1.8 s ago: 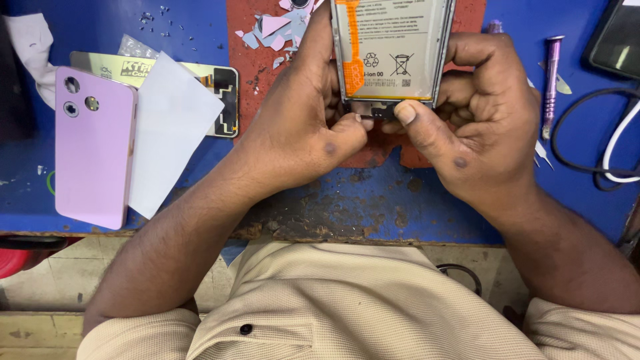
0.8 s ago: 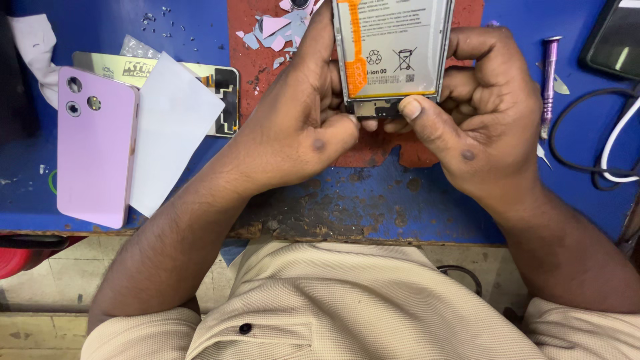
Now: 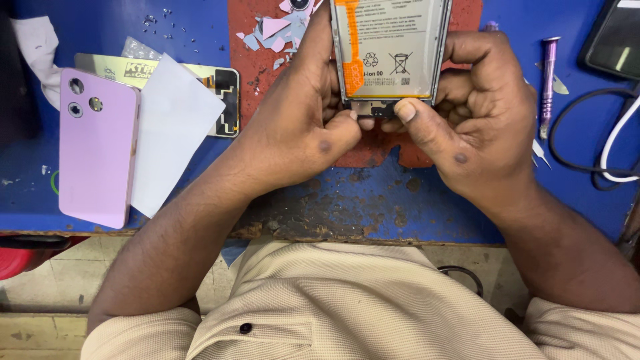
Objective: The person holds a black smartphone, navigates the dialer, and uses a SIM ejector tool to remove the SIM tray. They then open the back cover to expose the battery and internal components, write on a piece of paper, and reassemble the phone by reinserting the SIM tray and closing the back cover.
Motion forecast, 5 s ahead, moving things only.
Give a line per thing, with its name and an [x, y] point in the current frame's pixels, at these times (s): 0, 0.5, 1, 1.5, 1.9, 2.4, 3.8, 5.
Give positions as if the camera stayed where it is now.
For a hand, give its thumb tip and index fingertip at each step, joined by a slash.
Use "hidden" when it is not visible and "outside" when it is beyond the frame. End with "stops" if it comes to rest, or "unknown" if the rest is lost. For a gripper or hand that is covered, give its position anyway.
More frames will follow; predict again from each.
opened smartphone with exposed battery: [387, 45] [408, 23] [425, 13] [416, 18] [422, 21] [425, 22] [310, 14] outside
smartphone in dark case: [614, 40] [614, 40] [614, 40] [614, 40] [614, 40] [614, 40] [610, 20] outside
left hand: [356, 116]/outside [351, 121]/outside [361, 92]/[357, 71] [357, 97]/[358, 81] [347, 98]/[342, 87] [362, 91]/[322, 100] [313, 45]/[318, 12] [314, 45]/[320, 13]
right hand: [406, 98]/[430, 52] [422, 85]/[433, 48] [436, 71]/[445, 21] [424, 78]/[442, 35] [435, 78]/[450, 38] [440, 75]/[455, 37] outside outside

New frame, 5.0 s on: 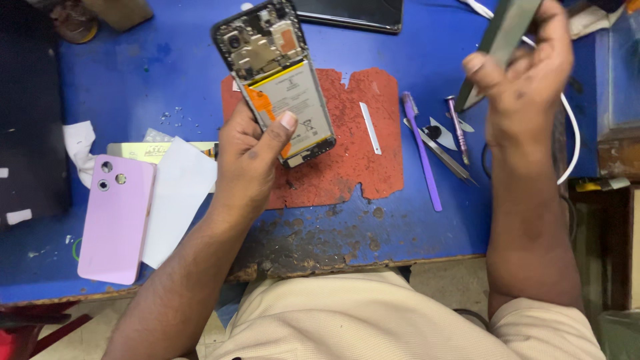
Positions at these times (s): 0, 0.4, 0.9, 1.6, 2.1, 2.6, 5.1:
opened smartphone with exposed battery: [277, 84] [268, 81] [265, 83] [257, 83] [348, 129] [349, 86] [316, 176]
smartphone in dark case: [502, 42] [474, 51] [452, 61] [440, 59] [481, 60] [449, 57] [449, 57]
left hand: [287, 116]/[289, 95] [279, 115]/[279, 96] [275, 115]/[268, 83] [269, 109]/[265, 83] [350, 151]/[344, 109] [357, 116]/[338, 72] outside
right hand: [472, 67]/[516, 14] [533, 50]/outside [443, 95]/[475, 11] [456, 74]/[451, 24] [514, 26]/[499, 36] [463, 56]/[463, 33] unknown

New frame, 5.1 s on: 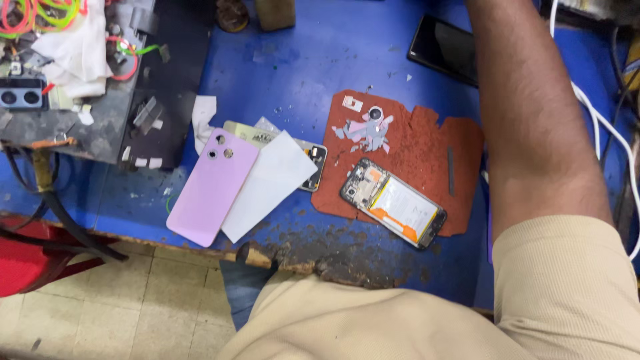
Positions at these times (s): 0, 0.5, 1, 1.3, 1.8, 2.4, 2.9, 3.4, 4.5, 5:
white pen: hidden [213, 144] [344, 151] [409, 162] [465, 273] [513, 298] [495, 308] [482, 311] [485, 310] [492, 309]
paper slip with blue handwriting: hidden hidden [471, 125] [447, 222] [428, 217] [438, 234] [451, 255] stops
left hand: [47, 78]/[42, 60] [212, 169]/[212, 150] [339, 169]/[333, 168] [395, 181]/[386, 175] [436, 276]/[443, 261] [399, 279]/[402, 236] [418, 297]/[413, 251] [414, 291]/[415, 249] stops

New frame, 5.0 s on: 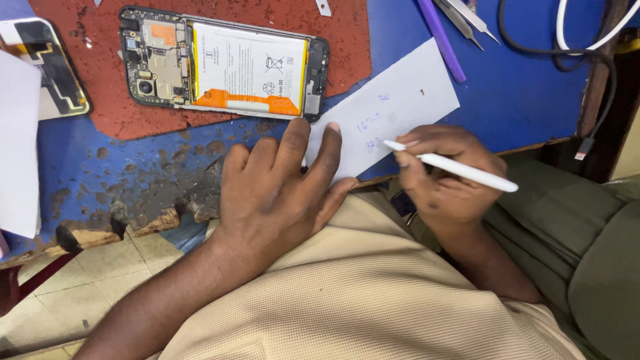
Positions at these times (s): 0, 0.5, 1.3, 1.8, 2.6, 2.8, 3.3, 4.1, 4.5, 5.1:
white pen: [451, 166] [468, 156] [458, 158] [446, 159] [448, 158] [453, 159] [457, 156] [478, 149] [471, 153] [470, 154]
left hand: [346, 181]/[329, 132] [342, 174]/[361, 141] [343, 182]/[347, 160] [342, 183]/[350, 154] stops
right hand: [401, 148]/[416, 145] [414, 137]/[435, 134] [407, 141]/[430, 137] [400, 142]/[418, 138] [403, 141]/[420, 140] [405, 142]/[422, 138] [413, 140]/[426, 139] [426, 128]/[444, 127] [419, 134]/[441, 132] [417, 134]/[437, 130]

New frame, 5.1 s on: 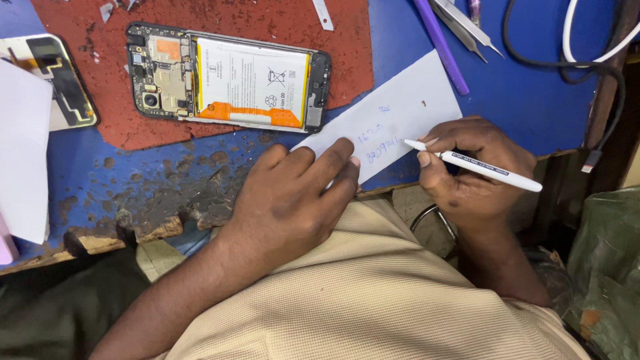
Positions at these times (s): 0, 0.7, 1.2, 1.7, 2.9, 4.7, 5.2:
white pen: [473, 165] [465, 162] [471, 164] [485, 159] [394, 206] hidden hidden
left hand: [340, 187]/[348, 164] [340, 188]/[348, 165] [337, 191]/[349, 166] [339, 189]/[349, 164] [333, 190]/[349, 134] unknown
right hand: [420, 144]/[440, 141] [416, 143]/[432, 139] [423, 144]/[438, 142] [437, 137]/[451, 136] [360, 203]/[369, 188] unknown

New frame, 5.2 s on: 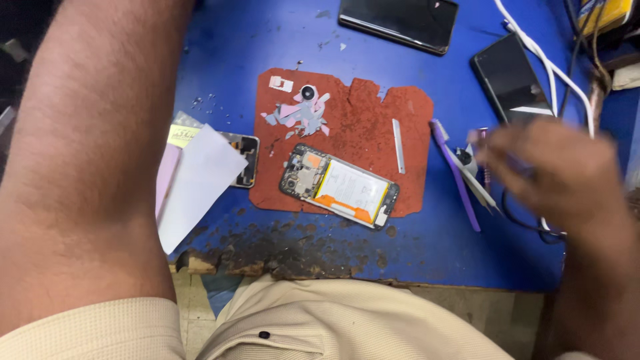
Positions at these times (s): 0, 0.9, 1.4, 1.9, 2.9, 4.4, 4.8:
opened smartphone with exposed battery: [339, 187] [339, 187] [339, 187] [335, 184] [338, 184] [301, 233] [302, 234]
right hand: [478, 152]/[486, 141] [466, 184]/[472, 182] [395, 227]/[395, 214] [359, 228]/[368, 178] [375, 202]/[377, 185] [346, 242]/[347, 236] [344, 243]/[349, 236]

